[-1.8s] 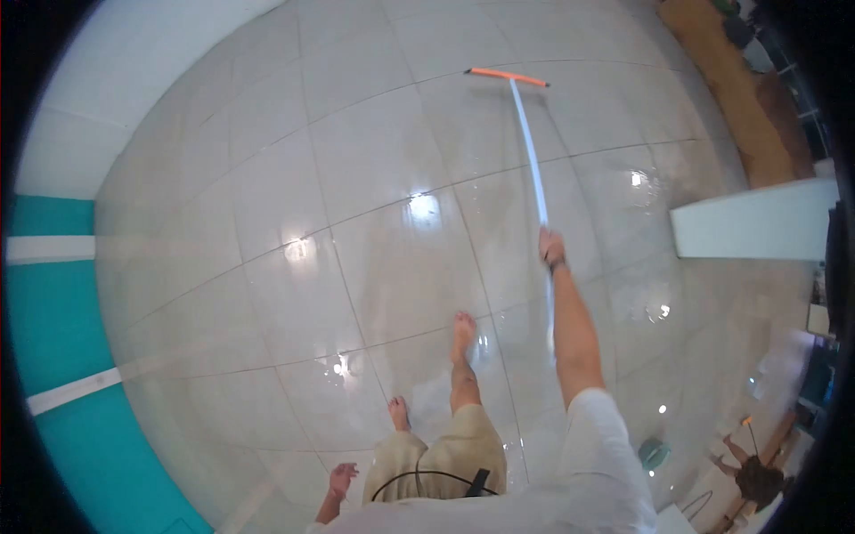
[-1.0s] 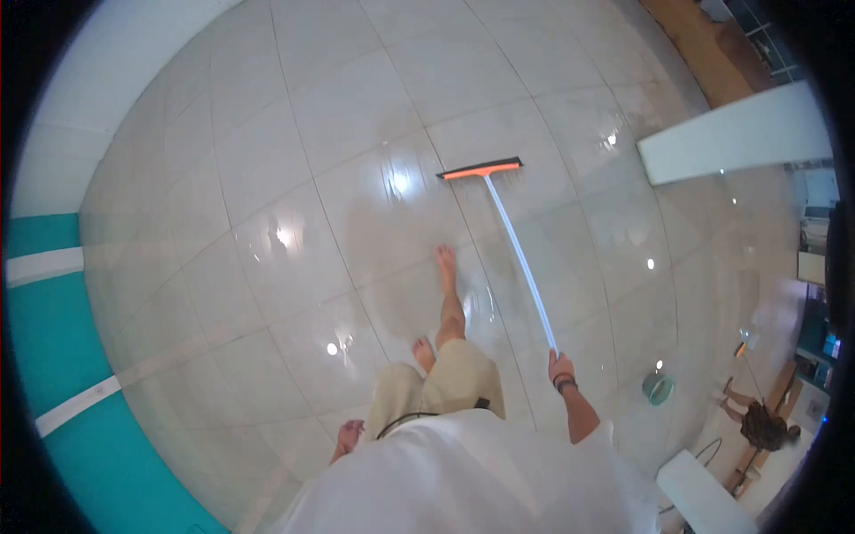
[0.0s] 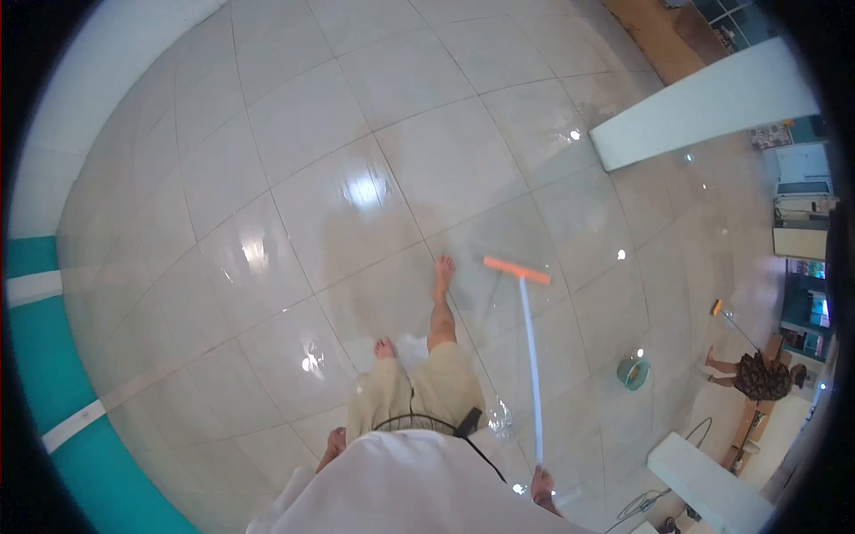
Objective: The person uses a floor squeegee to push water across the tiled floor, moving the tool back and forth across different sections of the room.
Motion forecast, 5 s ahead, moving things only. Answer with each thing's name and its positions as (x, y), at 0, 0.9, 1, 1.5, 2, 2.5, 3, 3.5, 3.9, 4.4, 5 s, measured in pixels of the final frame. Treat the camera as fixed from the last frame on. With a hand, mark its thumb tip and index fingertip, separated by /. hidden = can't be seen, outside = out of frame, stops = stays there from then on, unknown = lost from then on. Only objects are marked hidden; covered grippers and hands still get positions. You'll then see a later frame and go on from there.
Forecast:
long-handled orange floor squeegee: (532, 348) (511, 136) (521, 171) (539, 381) (545, 458) (584, 248) (593, 262) (574, 411) (567, 466) (621, 374) (626, 337)
left hand: (348, 426)/(348, 429) (400, 434)/(400, 432) (393, 432)/(394, 428) (365, 448)/(367, 447) (391, 467)/(394, 466) (427, 457)/(428, 456) (456, 464)/(457, 463) (443, 469)/(443, 466) (454, 478)/(454, 477) (484, 474)/(483, 473) (516, 469)/(513, 465)
right hand: (537, 461)/(536, 468) (540, 190)/(545, 201) (553, 240)/(556, 250) (551, 465)/(552, 471) (554, 527)/(555, 532) (599, 318)/(597, 323) (612, 321)/(610, 327) (582, 478)/(583, 480) (576, 525)/(575, 529) (622, 429)/(618, 434) (633, 377)/(632, 381)

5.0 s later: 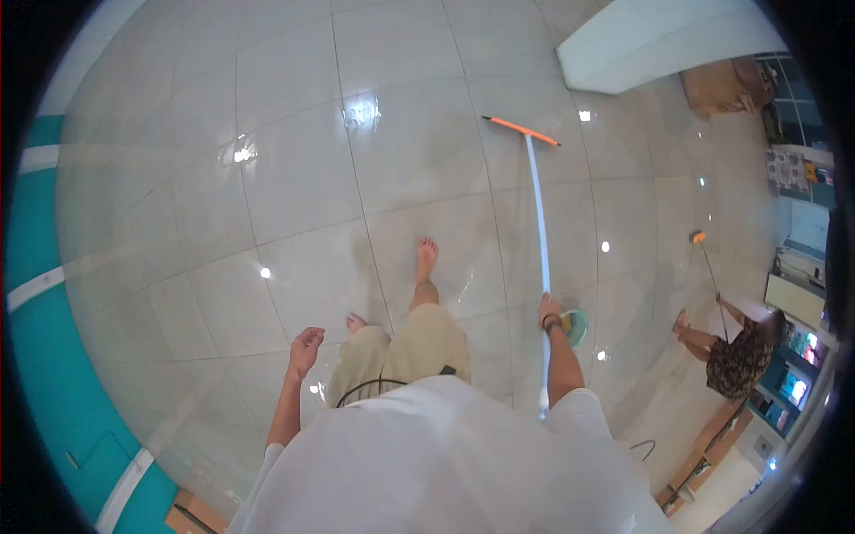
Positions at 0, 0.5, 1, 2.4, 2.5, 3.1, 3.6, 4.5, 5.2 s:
long-handled orange floor squeegee: (542, 227) (466, 389) hidden (254, 134) (257, 132) (191, 99) (177, 69) hidden hidden
left hand: (319, 332)/(322, 329) (283, 372)/(284, 371) (289, 390)/(292, 389) (275, 366)/(279, 366) (239, 349)/(243, 348) (151, 269)/(157, 268) (114, 225)/(119, 224) (130, 135)/(134, 140) (111, 43)/(116, 43)
right hand: (545, 288)/(546, 301) (457, 472)/(459, 477) (450, 500)/(457, 503) (254, 149)/(253, 159) (258, 153)/(256, 160) (184, 114)/(181, 115) (170, 75)/(169, 76) unknown

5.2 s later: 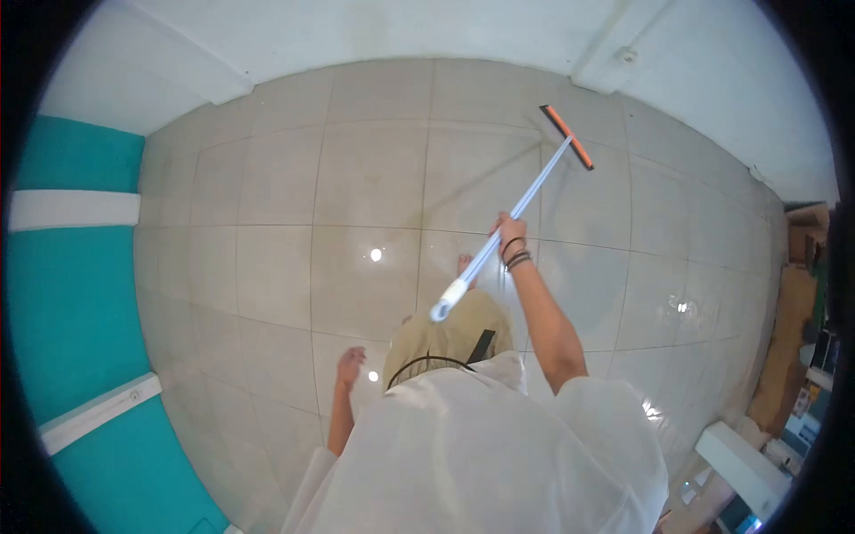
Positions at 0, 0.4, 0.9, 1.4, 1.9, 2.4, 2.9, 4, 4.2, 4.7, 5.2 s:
long-handled orange floor squeegee: (528, 196) (512, 230) (453, 148) (436, 142) (397, 276) (464, 141) (390, 292) (381, 97) (373, 113) (348, 302) (330, 388)
left hand: (355, 349)/(361, 350) (377, 434)/(381, 434) (275, 318)/(281, 318) (252, 324)/(257, 326) (256, 331)/(261, 329) (223, 263)/(228, 265) (223, 290)/(227, 291) (222, 310)/(226, 311) (227, 324)/(232, 324) (210, 327)/(214, 327) (222, 342)/(226, 343)
right hand: (499, 212)/(498, 220) (488, 249)/(489, 254) (445, 179)/(448, 184) (435, 195)/(442, 214) (369, 365)/(373, 382) (454, 194)/(457, 214) (356, 366)/(359, 378) (378, 132)/(386, 144) (369, 144)/(379, 157) (333, 372)/(343, 382) (305, 459)/(311, 466)

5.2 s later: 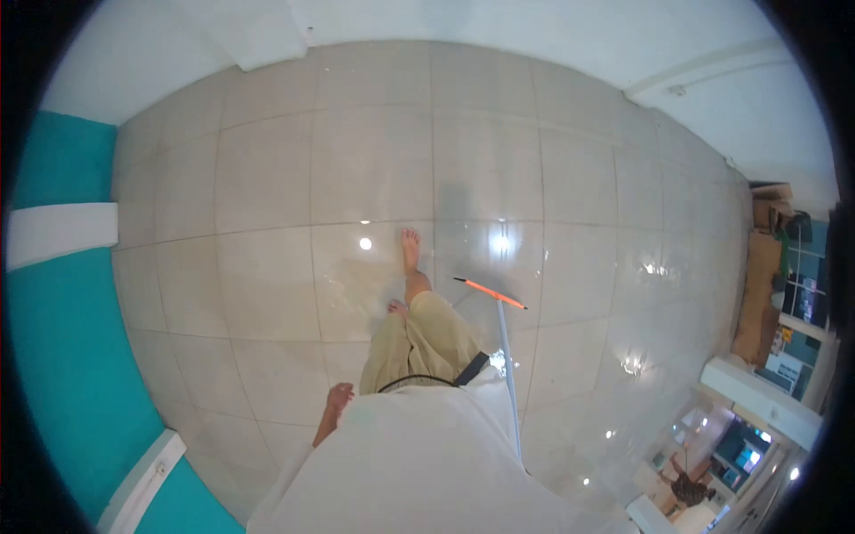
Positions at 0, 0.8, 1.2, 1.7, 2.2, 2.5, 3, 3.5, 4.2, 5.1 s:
long-handled orange floor squeegee: (510, 376) (444, 76) (451, 199) (447, 386) (437, 274) (397, 87) (375, 134) (391, 363) (389, 314) (307, 147)
left hand: (347, 381)/(351, 381) (312, 359)/(318, 357) (276, 361)/(281, 360) (269, 372)/(273, 371) (282, 375)/(286, 374) (249, 340)/(255, 340) (250, 373)/(256, 373) (224, 378)/(228, 377) (247, 397)/(251, 396) (263, 428)/(266, 425)
right hand: (518, 460)/(518, 466) (452, 105)/(455, 119) (468, 273)/(474, 283) (451, 475)/(457, 480) (447, 385)/(449, 391) (408, 135)/(417, 150) (388, 199)/(399, 209) (392, 455)/(401, 461) (397, 418)/(404, 422) (313, 189)/(325, 195)

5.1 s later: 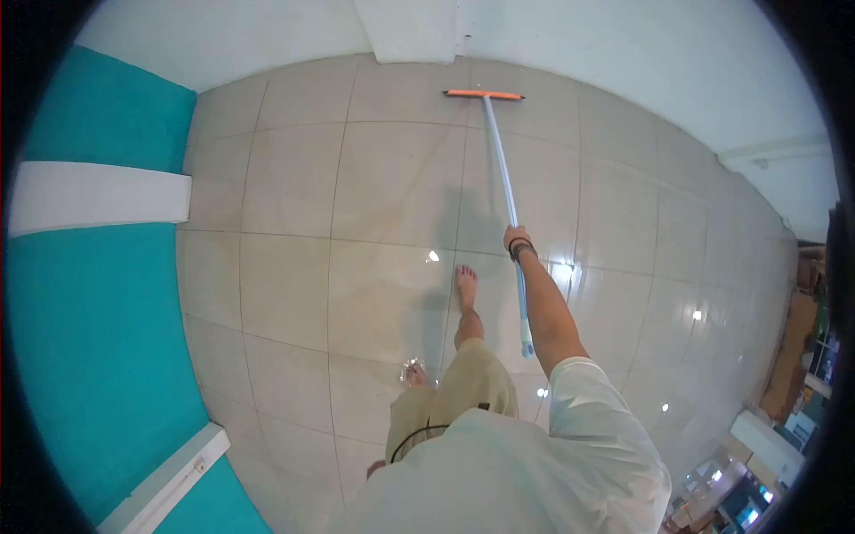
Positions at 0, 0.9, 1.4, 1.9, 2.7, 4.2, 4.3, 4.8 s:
long-handled orange floor squeegee: (505, 176) (501, 434) (458, 411) (559, 449) (614, 480) (656, 424) (658, 423) (668, 478)
left hand: (385, 459)/(387, 454) (394, 442)/(394, 434) (481, 433)/(475, 428) (559, 440)/(556, 440) (608, 475)/(610, 475) (634, 409)/(633, 408) (635, 412)/(636, 410) (658, 494)/(659, 491)
right hand: (510, 223)/(516, 230) (508, 507)/(513, 506) (503, 479)/(491, 464) (642, 505)/(630, 510) outside (673, 473)/(672, 471) (678, 474)/(677, 473) (692, 533)/outside

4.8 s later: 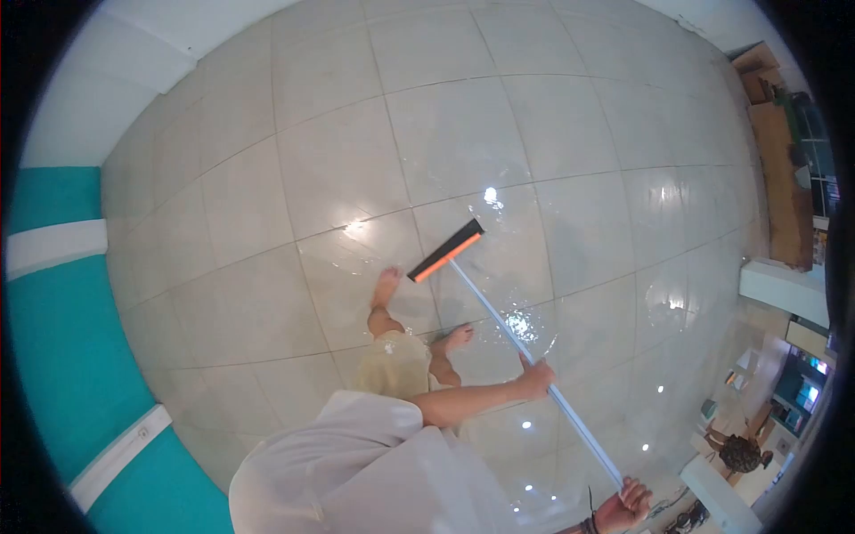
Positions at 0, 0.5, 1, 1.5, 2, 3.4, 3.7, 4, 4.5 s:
long-handled orange floor squeegee: (516, 340) (556, 344) (429, 173) (592, 365) hidden (622, 475) (626, 468) (577, 414) (525, 435)
left hand: (544, 388)/(546, 382) (590, 387)/(593, 382) (439, 192)/(429, 181) (595, 395)/(595, 386) unknown
right hand: (650, 497)/(638, 504) (701, 478)/(690, 486) (533, 272)/(533, 275) (667, 478)/(658, 483) unknown

